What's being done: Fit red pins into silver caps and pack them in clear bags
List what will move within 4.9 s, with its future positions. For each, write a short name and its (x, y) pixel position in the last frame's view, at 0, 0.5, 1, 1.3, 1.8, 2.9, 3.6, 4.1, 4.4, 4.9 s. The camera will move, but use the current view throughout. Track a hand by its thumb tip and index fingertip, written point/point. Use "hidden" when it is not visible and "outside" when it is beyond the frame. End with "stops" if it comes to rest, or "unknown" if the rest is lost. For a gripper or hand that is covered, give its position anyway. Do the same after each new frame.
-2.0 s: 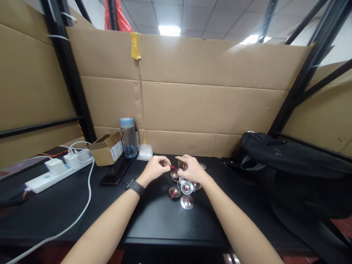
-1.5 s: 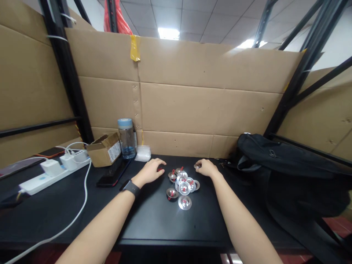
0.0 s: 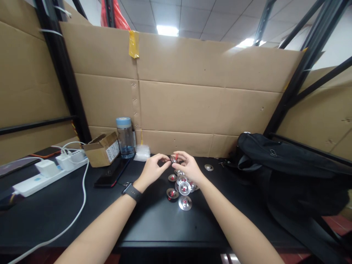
silver cap: (175, 158) (177, 158) (210, 163) (208, 166) (208, 166) hidden hidden hidden hidden hidden
silver cap: (172, 177) (172, 177) (172, 177) (173, 178) (177, 165) (207, 167) (208, 167) stops
silver cap: hidden hidden hidden hidden hidden hidden (173, 170) (176, 168) (172, 163) (176, 163)
red pin: (177, 157) (170, 161) hidden hidden hidden hidden hidden hidden hidden hidden
left hand: (170, 162)/(170, 161) (168, 162)/(167, 164) (169, 174)/(172, 174) (172, 178)/(172, 182) (172, 165)/(172, 167) (185, 183)/(187, 182) (173, 166)/(174, 167) (173, 165)/(169, 161) (169, 159)/(169, 158) (171, 164)/(173, 163)
right hand: (172, 166)/(174, 155) (175, 165)/(176, 153) (205, 169)/(206, 163) (205, 165)/(205, 160) (172, 174)/(171, 160) (205, 169)/(207, 168) (196, 164)/(195, 158) (170, 175)/(167, 164) (171, 171)/(168, 154) (169, 171)/(171, 157)

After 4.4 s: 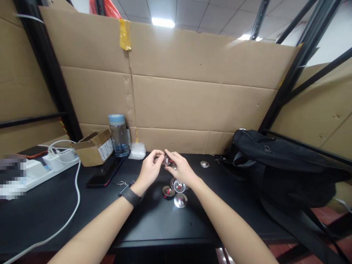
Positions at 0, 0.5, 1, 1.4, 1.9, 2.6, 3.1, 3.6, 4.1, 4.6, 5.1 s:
silver cap: (167, 161) (170, 161) (173, 158) (200, 160) (203, 163) (204, 164) (204, 165) (204, 165) hidden hidden hidden
silver cap: (168, 191) (168, 191) (168, 191) (168, 191) (168, 191) (167, 192) (169, 171) (177, 157) (204, 164) stops
red pin: (167, 161) (170, 162) (161, 165) (155, 168) hidden hidden hidden hidden hidden hidden hidden
red pin: (167, 193) (167, 193) (167, 193) (167, 193) (167, 193) (167, 194) (170, 175) (161, 161) (153, 167) hidden hidden
left hand: (164, 157)/(164, 156) (166, 162)/(168, 161) (157, 166)/(158, 167) (155, 172)/(154, 168) (155, 173)/(158, 169) (167, 194)/(171, 194) (167, 171)/(168, 173) (160, 158)/(159, 159) (153, 168)/(152, 167) (157, 166)/(157, 167) (168, 170)/(169, 170)
right hand: (166, 169)/(163, 152) (165, 169)/(166, 155) (171, 165)/(172, 153) (200, 165)/(202, 159) (202, 168)/(205, 163) (189, 153)/(189, 155) (170, 164)/(170, 160) (174, 162)/(174, 153) (204, 167)/(206, 162) (192, 162)/(192, 160) (176, 166)/(178, 167)

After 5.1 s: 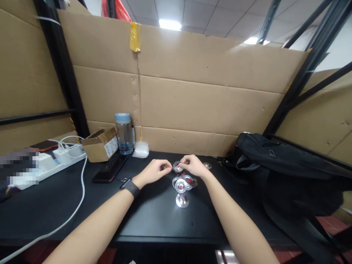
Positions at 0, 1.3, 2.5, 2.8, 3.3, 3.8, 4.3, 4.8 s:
silver cap: (178, 167) (198, 157) (209, 165) (209, 165) (209, 165) hidden hidden hidden
silver cap: hidden (178, 169) (181, 167) (171, 162) (171, 162) (206, 163) stops
red pin: hidden hidden hidden (175, 162) (173, 162) (157, 164) hidden hidden
left hand: (171, 169)/(173, 170) (156, 162)/(155, 162) (169, 167)/(172, 168) (172, 164)/(174, 164) (170, 164)/(172, 165) (155, 162)/(155, 164) (167, 167)/(175, 164) (173, 171)/(178, 172)
right hand: (179, 165)/(181, 167) (194, 161)/(197, 151) (182, 164)/(181, 165) (174, 161)/(174, 161) (170, 171)/(169, 159) (206, 164)/(204, 160) (206, 169)/(205, 163) (199, 163)/(199, 157)

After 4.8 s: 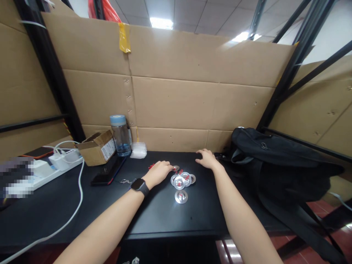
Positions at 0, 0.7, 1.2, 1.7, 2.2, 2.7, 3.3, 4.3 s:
silver cap: (175, 168) (174, 169) (179, 159) (204, 161) (203, 161) hidden hidden hidden
silver cap: (180, 183) (180, 183) (180, 183) (180, 183) (179, 182) (177, 182) (175, 177) (197, 155)
left hand: (171, 169)/(176, 169) (172, 169)/(173, 170) (163, 159)/(168, 158) (164, 168)/(166, 167) (182, 187)/(182, 186) (179, 179)/(178, 181) (174, 175)/(177, 177) (153, 163)/(155, 161)
right hand: (197, 160)/(197, 153) (178, 169)/(175, 158) (178, 165)/(173, 153) (205, 165)/(203, 159) (202, 165)/(202, 156) (185, 164)/(181, 159) (181, 168)/(176, 161) (196, 159)/(195, 154)

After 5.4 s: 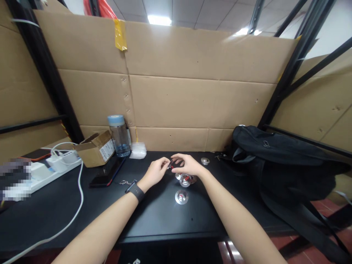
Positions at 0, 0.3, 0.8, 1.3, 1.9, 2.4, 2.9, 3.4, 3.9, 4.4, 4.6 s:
silver cap: (173, 165) (172, 163) (171, 164) (200, 155) (204, 160) (206, 160) (206, 160) (206, 160) hidden hidden hidden
silver cap: hidden hidden hidden (179, 176) (175, 171) (171, 166) (174, 164) (172, 161) (202, 156) (204, 160) (205, 160)
red pin: hidden (171, 163) (171, 164) (156, 167) hidden hidden hidden hidden hidden hidden hidden
red pin: hidden hidden hidden hidden hidden hidden (170, 164) (169, 163) (156, 165) hidden hidden
left hand: (170, 164)/(171, 166) (168, 160)/(168, 161) (169, 162)/(169, 161) (154, 166)/(156, 167) (177, 180)/(187, 174) (170, 169)/(176, 166) (167, 165)/(172, 162) (167, 165)/(168, 165) (152, 165)/(154, 166) (180, 183)/(190, 179) (180, 184)/(190, 180)
right hand: (173, 172)/(171, 159) (166, 170)/(165, 156) (165, 171)/(163, 155) (198, 160)/(199, 155) (203, 165)/(204, 159) (175, 168)/(174, 162) (170, 173)/(169, 164) (168, 170)/(166, 159) (202, 160)/(201, 155) (204, 165)/(204, 157) (201, 161)/(201, 153)

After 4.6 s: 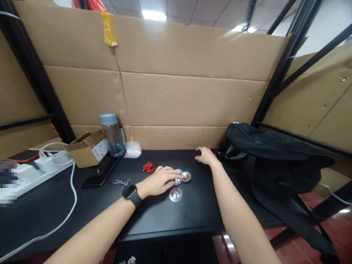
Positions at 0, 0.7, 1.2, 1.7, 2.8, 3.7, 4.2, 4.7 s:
silver cap: (178, 177) (168, 163) (165, 156) (190, 151) (199, 158) (199, 158) hidden hidden
silver cap: hidden (177, 175) (177, 175) (177, 175) (172, 169) (164, 158) (194, 152) (199, 157)
red pin: hidden (170, 164) (165, 156) (153, 164) hidden hidden hidden hidden
red pin: hidden hidden (177, 175) (177, 175) (173, 170) (162, 157) (156, 166) hidden
left hand: (175, 182)/(185, 178) (167, 171)/(173, 162) (160, 160)/(161, 158) (149, 164)/(152, 164) (172, 166)/(172, 169) (161, 157)/(162, 157) (152, 163)/(152, 165) (153, 166)/(161, 165)
right hand: (197, 159)/(197, 151) (168, 171)/(165, 160) (163, 162)/(163, 153) (192, 156)/(189, 151) (174, 162)/(172, 155) (161, 165)/(159, 151) (194, 155)/(192, 147) (198, 159)/(197, 155)

